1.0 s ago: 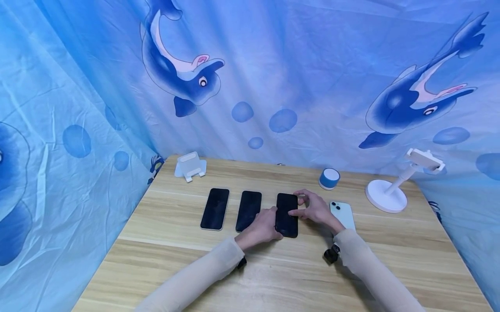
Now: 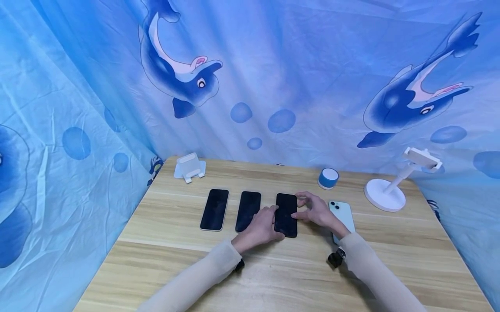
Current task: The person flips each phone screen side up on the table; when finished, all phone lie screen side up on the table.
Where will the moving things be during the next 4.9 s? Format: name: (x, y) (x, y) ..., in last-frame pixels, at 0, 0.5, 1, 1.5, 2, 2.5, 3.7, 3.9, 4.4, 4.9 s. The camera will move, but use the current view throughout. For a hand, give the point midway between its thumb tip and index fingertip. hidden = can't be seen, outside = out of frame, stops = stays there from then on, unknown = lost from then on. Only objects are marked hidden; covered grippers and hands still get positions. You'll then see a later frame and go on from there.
left hand: (277, 222) (299, 228) (324, 237) (339, 242) (346, 244) (347, 242) (349, 236) stops
right hand: (291, 206) (308, 204) (328, 207) (340, 208) (345, 205) stops

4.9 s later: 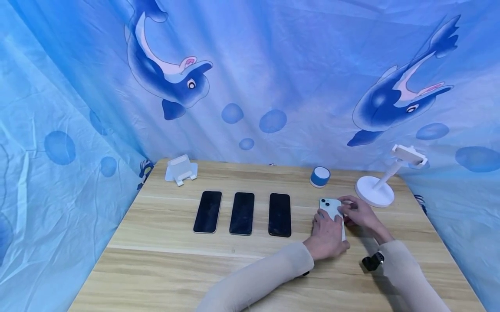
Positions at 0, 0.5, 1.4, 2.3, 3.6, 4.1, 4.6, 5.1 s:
smartphone with pale mint back: (332, 218) (332, 217) (328, 214) (321, 210) (312, 214) (312, 215) stops
left hand: (343, 233) (341, 232) (335, 222) (325, 217) (306, 216) (303, 219) (303, 222) (304, 224)
right hand: (337, 205) (340, 201) (332, 201) (322, 202) (315, 204) stops

